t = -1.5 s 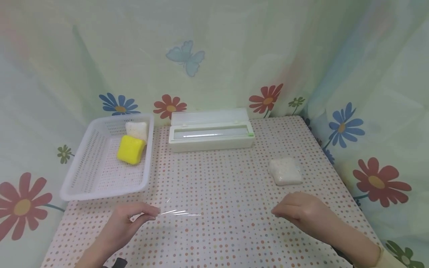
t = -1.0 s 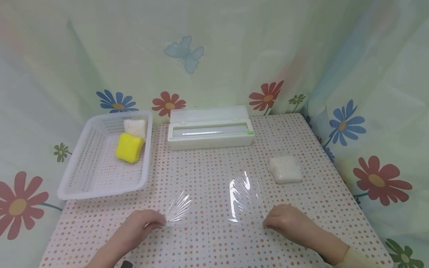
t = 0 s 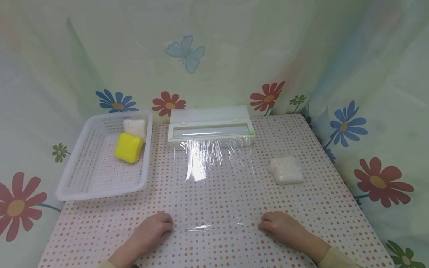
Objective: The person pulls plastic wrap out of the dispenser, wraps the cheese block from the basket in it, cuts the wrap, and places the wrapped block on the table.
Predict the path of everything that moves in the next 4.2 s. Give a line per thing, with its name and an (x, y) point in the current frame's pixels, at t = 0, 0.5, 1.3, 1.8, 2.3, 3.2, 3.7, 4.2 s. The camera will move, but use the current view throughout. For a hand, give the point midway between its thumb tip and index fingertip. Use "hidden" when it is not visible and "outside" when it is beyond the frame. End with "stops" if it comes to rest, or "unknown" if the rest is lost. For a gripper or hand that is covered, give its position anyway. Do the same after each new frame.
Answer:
left hand: (182, 233) (183, 234) (184, 233) (183, 234) (181, 226) (139, 135) (144, 142) (144, 148)
right hand: (270, 230) (268, 230) (265, 223) stops

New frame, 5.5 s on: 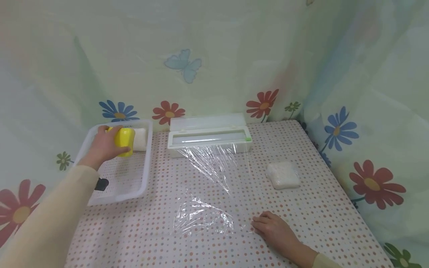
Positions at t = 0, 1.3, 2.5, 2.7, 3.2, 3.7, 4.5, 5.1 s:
yellow cheese block: (121, 141) (197, 158) (213, 178) (213, 178) (212, 178) (211, 177) (208, 174) (208, 174)
left hand: (134, 139) (211, 153) (227, 172) (227, 172) (228, 173) (225, 169) (194, 217) (189, 232)

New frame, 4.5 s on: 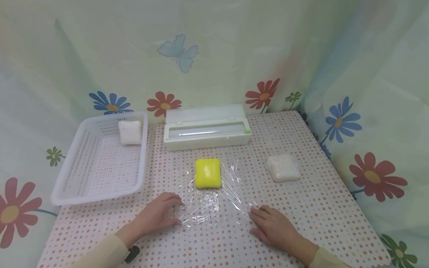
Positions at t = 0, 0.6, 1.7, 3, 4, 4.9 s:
clear plastic wrap sheet: (213, 186) (212, 186) (212, 183) (210, 165) stops
left hand: (193, 213) (188, 228) (186, 214) (186, 163) (188, 161) (192, 166)
right hand: (258, 222) (259, 223) (262, 212) (256, 160) (253, 156) (250, 155)

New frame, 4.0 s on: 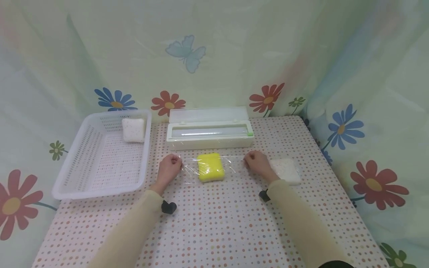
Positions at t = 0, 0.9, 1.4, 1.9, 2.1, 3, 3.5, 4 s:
left hand: (190, 161) (193, 166) (190, 166) (211, 172) (212, 175) (214, 178) (212, 182) (212, 170)
right hand: (255, 159) (252, 158) (254, 157) (234, 166) (231, 171) (230, 176) (229, 181) (228, 171)

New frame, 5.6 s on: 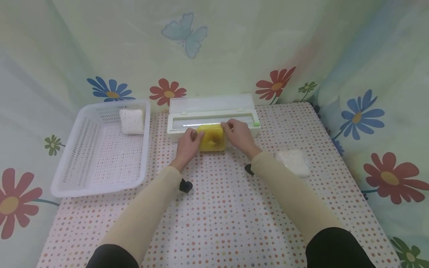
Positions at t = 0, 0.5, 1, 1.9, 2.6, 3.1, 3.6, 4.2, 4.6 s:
right hand: (232, 127) (236, 127) (236, 124) (236, 129) (229, 136) (228, 135) (231, 130) (241, 132) (238, 132)

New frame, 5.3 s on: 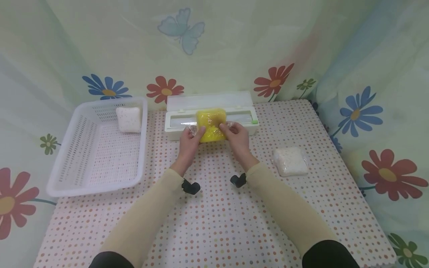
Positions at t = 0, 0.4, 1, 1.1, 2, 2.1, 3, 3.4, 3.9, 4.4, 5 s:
yellow cheese block: (212, 126) (211, 127) (213, 149) (213, 150) (210, 148) stops
clear plastic wrap sheet: (212, 127) (211, 128) (213, 146) (213, 148) (211, 146) stops
left hand: (211, 127) (211, 130) (212, 150) (212, 151) (208, 148) (207, 148) (201, 141) (205, 139) (204, 141) (204, 140) (205, 144)
right hand: (233, 124) (232, 126) (234, 147) (235, 148) (237, 144) (239, 142) (239, 142) (247, 131) (241, 133) (251, 128) (263, 123)

